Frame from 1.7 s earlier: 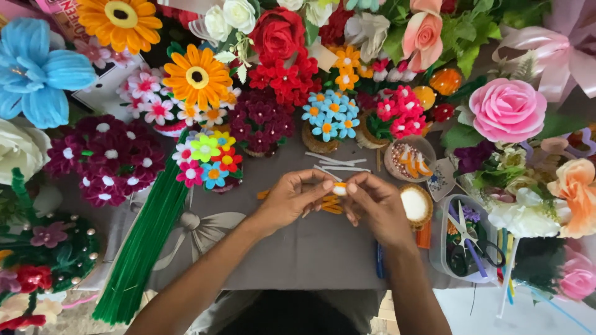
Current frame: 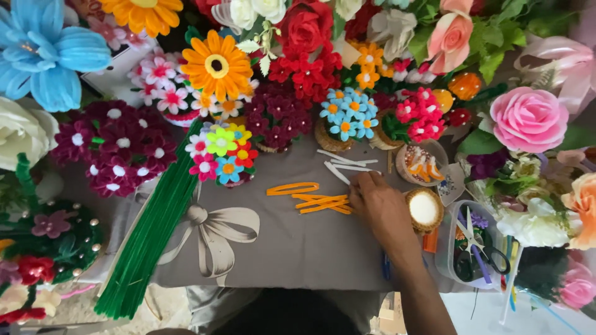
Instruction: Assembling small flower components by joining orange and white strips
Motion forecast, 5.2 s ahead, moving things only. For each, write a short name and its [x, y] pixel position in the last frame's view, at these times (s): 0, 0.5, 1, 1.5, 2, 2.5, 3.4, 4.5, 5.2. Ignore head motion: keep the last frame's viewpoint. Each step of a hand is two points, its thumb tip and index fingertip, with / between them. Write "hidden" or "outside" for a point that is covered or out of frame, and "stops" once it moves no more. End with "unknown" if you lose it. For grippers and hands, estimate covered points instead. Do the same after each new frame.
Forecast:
short white pipe-cleaner strip: [337, 173] [342, 177] [328, 172] [325, 160] [324, 162] [321, 162] [323, 162] [336, 191] [337, 188]
right hand: [351, 190]/[355, 186] [357, 189]/[358, 181] [339, 199]/[340, 186] [339, 192]/[339, 193] [342, 193]/[340, 191] [341, 187]/[339, 186] [340, 186]/[338, 189] [345, 184]/[344, 184] [344, 185]/[344, 186]

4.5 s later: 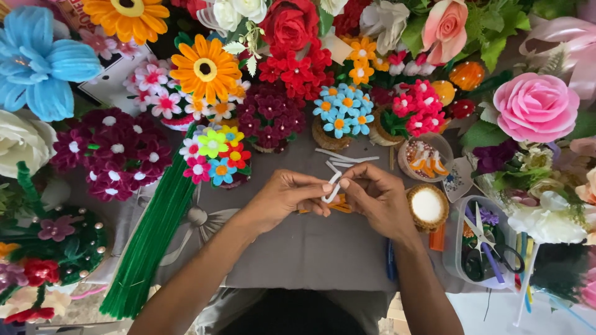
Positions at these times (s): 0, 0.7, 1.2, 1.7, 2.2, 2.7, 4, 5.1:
right hand: [342, 182]/[341, 182] [341, 183]/[341, 184] [432, 168]/[445, 158] [360, 192]/[358, 180] [338, 175]/[338, 171] [338, 177]/[339, 171] [339, 178]/[340, 176] [340, 181]/[338, 176]

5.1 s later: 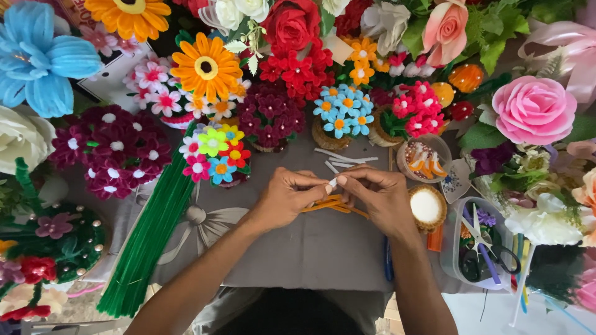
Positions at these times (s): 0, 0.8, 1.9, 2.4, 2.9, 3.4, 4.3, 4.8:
short white pipe-cleaner strip: [332, 184] [336, 186] [324, 222] [315, 231] stops
short white pipe-cleaner strip: [338, 173] [338, 173] [338, 173] [338, 173] [338, 173] [315, 169] [318, 165] [315, 162]
left hand: [330, 193]/[337, 181] [331, 187]/[335, 197] [320, 175]/[322, 176] [320, 180]/[322, 176] [323, 184]/[326, 181] [315, 161]/[318, 154] [326, 177]/[328, 176] [325, 173]/[328, 175]
right hand: [340, 182]/[338, 177] [351, 175]/[346, 175] [334, 206]/[333, 213] [341, 206]/[337, 198] [350, 195]/[354, 192] [333, 200]/[330, 198] [344, 196]/[339, 191] [345, 190]/[342, 184]

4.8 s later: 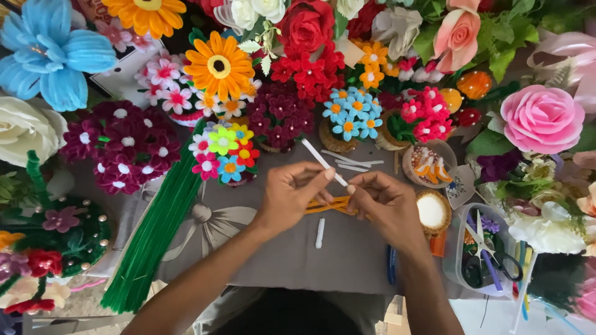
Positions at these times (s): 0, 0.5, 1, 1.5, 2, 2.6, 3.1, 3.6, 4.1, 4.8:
short white pipe-cleaner strip: [325, 163] [327, 165] [326, 186] [341, 188] [342, 191] [341, 187] [341, 189] stops
left hand: [334, 175]/[336, 176] [327, 163]/[331, 159] [329, 173]/[332, 173] [339, 193]/[341, 184] [340, 199]/[344, 189] [341, 194]/[343, 186] [340, 195]/[343, 187] [339, 198]/[342, 189] [336, 199]/[342, 189] [341, 184]/[343, 193]

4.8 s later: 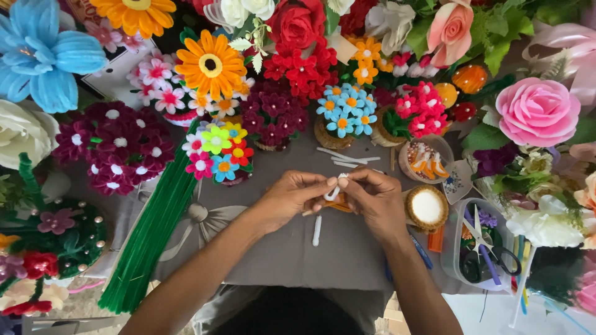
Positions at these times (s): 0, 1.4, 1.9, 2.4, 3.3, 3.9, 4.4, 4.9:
short white pipe-cleaner strip: [334, 190] [337, 181] [333, 187] [341, 191] [343, 191] [333, 236] [336, 242] [336, 242]
short orange pipe-cleaner strip: hidden hidden hidden hidden hidden [335, 204] [342, 204] [365, 202]
bunch of orange pipe-cleaner strips: [334, 204] [334, 204] [334, 204] [334, 204] [334, 204] [325, 198] [326, 195] [324, 186]
left hand: [336, 181]/[338, 191] [334, 185]/[335, 189] [333, 174]/[338, 198] [333, 195]/[338, 208] [334, 198]/[335, 209] [321, 196]/[324, 190] [323, 203]/[322, 196] [318, 196]/[320, 185]
right hand: [343, 181]/[343, 183] [343, 183]/[342, 180] [351, 181]/[350, 182] [354, 182]/[353, 185] [352, 183]/[352, 185] [348, 225]/[341, 222] [361, 214]/[365, 212] [386, 222]/[389, 220]

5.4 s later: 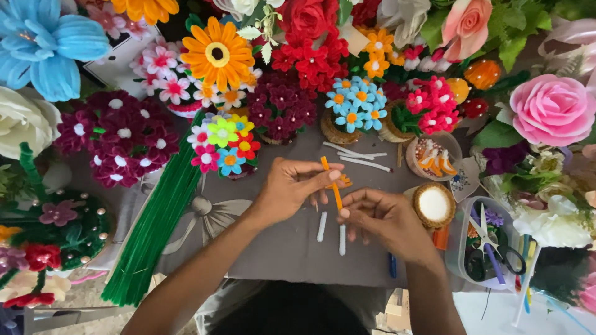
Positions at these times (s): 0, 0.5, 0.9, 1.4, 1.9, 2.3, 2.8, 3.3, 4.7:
short orange pipe-cleaner strip: [332, 185] [329, 174] [326, 176] [324, 172] [327, 175] [328, 182] [333, 190] [326, 173] [329, 184]
left hand: [337, 174]/[341, 166] [344, 185]/[342, 173] [343, 184]/[343, 177] [338, 178]/[340, 180] [343, 182]/[343, 182] [344, 185]/[345, 180] [345, 187]/[346, 187] [341, 180]/[339, 186] [327, 157]/[341, 162]
right hand: [343, 215]/[338, 208] [353, 199]/[349, 191] [354, 187]/[354, 185] [357, 186]/[355, 188] [357, 189]/[354, 187] [357, 188]/[355, 186] [356, 189]/[353, 187] [357, 190]/[354, 190] [356, 198]/[355, 191]

